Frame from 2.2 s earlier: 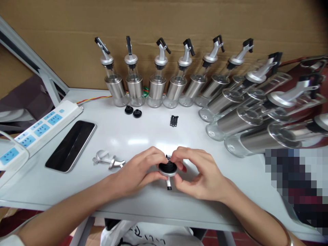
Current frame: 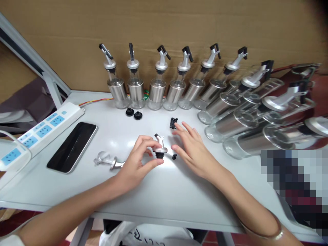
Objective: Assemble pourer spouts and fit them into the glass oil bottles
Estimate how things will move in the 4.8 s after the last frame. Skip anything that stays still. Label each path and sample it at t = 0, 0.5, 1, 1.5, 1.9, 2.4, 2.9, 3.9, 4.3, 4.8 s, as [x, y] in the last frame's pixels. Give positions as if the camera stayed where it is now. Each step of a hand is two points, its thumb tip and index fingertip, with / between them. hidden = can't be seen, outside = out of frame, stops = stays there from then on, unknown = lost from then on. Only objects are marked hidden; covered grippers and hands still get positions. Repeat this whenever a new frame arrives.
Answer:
silver pourer spout with black stopper: [160, 149] [159, 150] [160, 152] [160, 153] [160, 153] [161, 153] [162, 155] stops
black spout lever: [176, 122] [180, 135] [182, 135] [180, 136] [186, 131] [179, 130] [168, 140] [168, 143] [166, 146] [165, 145]
black spout lever: [174, 123] [177, 137] [180, 136] [182, 131] stops
left hand: [162, 158]/[162, 149] [160, 160]/[159, 152] [160, 161]/[159, 150] [159, 161]/[157, 145] [159, 161]/[157, 141] [160, 162]/[159, 142] [163, 166]/[158, 138] [165, 167]/[164, 137] [164, 169]/[164, 141] [164, 167]/[161, 141]
right hand: [170, 145]/[170, 137] [183, 139]/[183, 140] [187, 140]/[186, 142] [187, 140]/[186, 141] [193, 137]/[191, 139] [185, 135]/[185, 138] [177, 144]/[176, 148] [166, 159]/[166, 144] [165, 164]/[165, 152] [165, 162]/[166, 154]

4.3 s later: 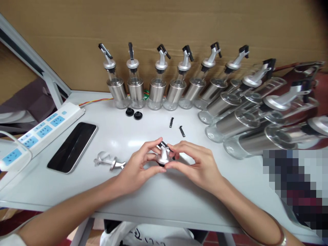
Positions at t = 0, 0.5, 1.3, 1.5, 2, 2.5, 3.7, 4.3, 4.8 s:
silver pourer spout with black stopper: [163, 157] [163, 157] [163, 156] [162, 156] [162, 159] [162, 159] [167, 169] [166, 168] [164, 164]
black spout lever: [166, 146] [164, 145] [165, 146] [164, 147] [162, 152] [163, 151] [175, 163] [171, 160] [164, 151]
left hand: [165, 169]/[164, 141] [164, 168]/[161, 141] [163, 166]/[160, 142] [162, 164]/[161, 144] [163, 166]/[161, 150] [164, 166]/[163, 148] [163, 173]/[177, 160] [165, 176]/[171, 154] [169, 175]/[158, 149]
right hand: [165, 164]/[165, 152] [165, 162]/[166, 155] [186, 137]/[187, 141] [182, 139]/[178, 137] [171, 154]/[164, 151] [169, 156]/[168, 159] [167, 166]/[174, 172] [166, 173]/[173, 168] [160, 182]/[170, 163]

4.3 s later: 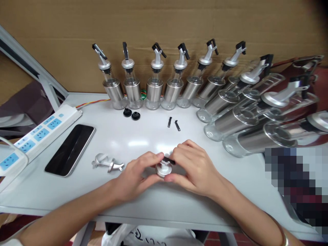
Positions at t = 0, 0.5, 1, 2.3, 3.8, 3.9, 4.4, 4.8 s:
silver pourer spout with black stopper: [164, 169] [162, 165] [162, 154] [163, 160] [303, 26] [273, 44] outside hidden
black spout lever: [169, 161] [162, 152] [160, 141] [159, 147] hidden hidden hidden hidden
glass oil bottle with steel sleeve: hidden hidden hidden hidden hidden hidden [292, 33] [253, 79]
left hand: [163, 177]/[167, 155] [167, 176]/[156, 150] [157, 158]/[157, 147] [162, 171]/[167, 160] [157, 161]/[165, 157] [156, 160]/[164, 157] [156, 162]/[164, 156] [165, 188]/[141, 136]
right hand: [163, 175]/[171, 168] [157, 184]/[168, 164] [161, 170]/[167, 160] [164, 170]/[167, 168] [286, 47]/[276, 42] [253, 58]/[256, 54] outside unknown

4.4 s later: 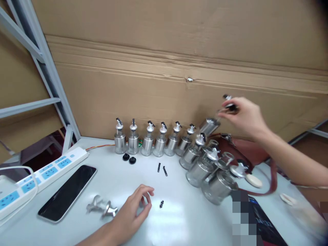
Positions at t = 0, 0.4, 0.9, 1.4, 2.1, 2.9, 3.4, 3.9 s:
silver pourer spout with black stopper: [230, 105] [216, 121] [173, 173] [158, 161] [155, 167] [172, 152] [188, 142] [190, 141]
glass oil bottle with steel sleeve: [209, 127] [191, 151] [148, 208] [148, 206] [148, 204] [160, 176] [179, 157] [181, 156]
left hand: [148, 203]/[154, 195] [154, 224]/[139, 176] [161, 237]/[161, 198] unknown

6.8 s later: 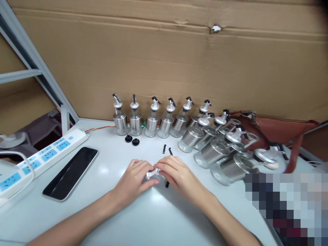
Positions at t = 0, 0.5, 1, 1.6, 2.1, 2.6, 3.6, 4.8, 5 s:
silver pourer spout body: [153, 174] [158, 175] [160, 176] [160, 174] [161, 173] [163, 173] [165, 174] [162, 172] [161, 174]
small black nozzle tip: [168, 183] [168, 183] [168, 183] [168, 183] [168, 183] [169, 167] [171, 173] [168, 168] hidden
left hand: [158, 179]/[154, 174] [161, 185]/[157, 177] [162, 191]/[164, 180] [160, 185]/[164, 178] [160, 186]/[164, 179] [159, 186]/[166, 180] [157, 185]/[168, 181] [156, 181]/[163, 177] [158, 187]/[163, 178]
right hand: [160, 169]/[153, 168] [163, 171]/[161, 176] [164, 168]/[161, 174] [171, 185]/[165, 183] [171, 183]/[167, 183] [169, 168]/[165, 166] [172, 172]/[159, 169] [167, 169]/[165, 169] [163, 172]/[167, 172]

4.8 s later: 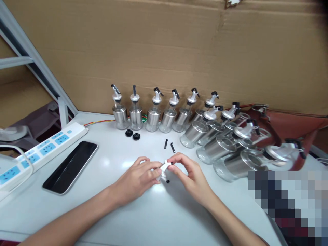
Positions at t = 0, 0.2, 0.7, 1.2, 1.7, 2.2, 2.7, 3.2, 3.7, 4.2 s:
silver pourer spout body: [163, 169] [163, 171] [164, 170] [170, 162] [169, 156] [166, 160] [166, 162] [166, 164] [163, 168] [162, 172]
black rubber stopper: [129, 133] [129, 133] [129, 133] [127, 138] [146, 154] [151, 159] [157, 160] [156, 165] [156, 166] [156, 171]
left hand: [158, 177]/[164, 173] [159, 183]/[165, 175] [127, 138]/[131, 129] [125, 140]/[130, 135] [141, 153]/[142, 145] [149, 159]/[144, 151] [154, 167]/[148, 158] [154, 173]/[153, 163] [154, 173]/[156, 165] [153, 173]/[157, 172]
right hand: [169, 165]/[167, 165] [164, 168]/[169, 168] [169, 165]/[166, 162] [173, 158]/[167, 155] [174, 156]/[173, 156] [171, 162]/[171, 160] [171, 166]/[171, 164] [172, 167]/[171, 169] [172, 169]/[166, 172] [167, 175]/[161, 171]

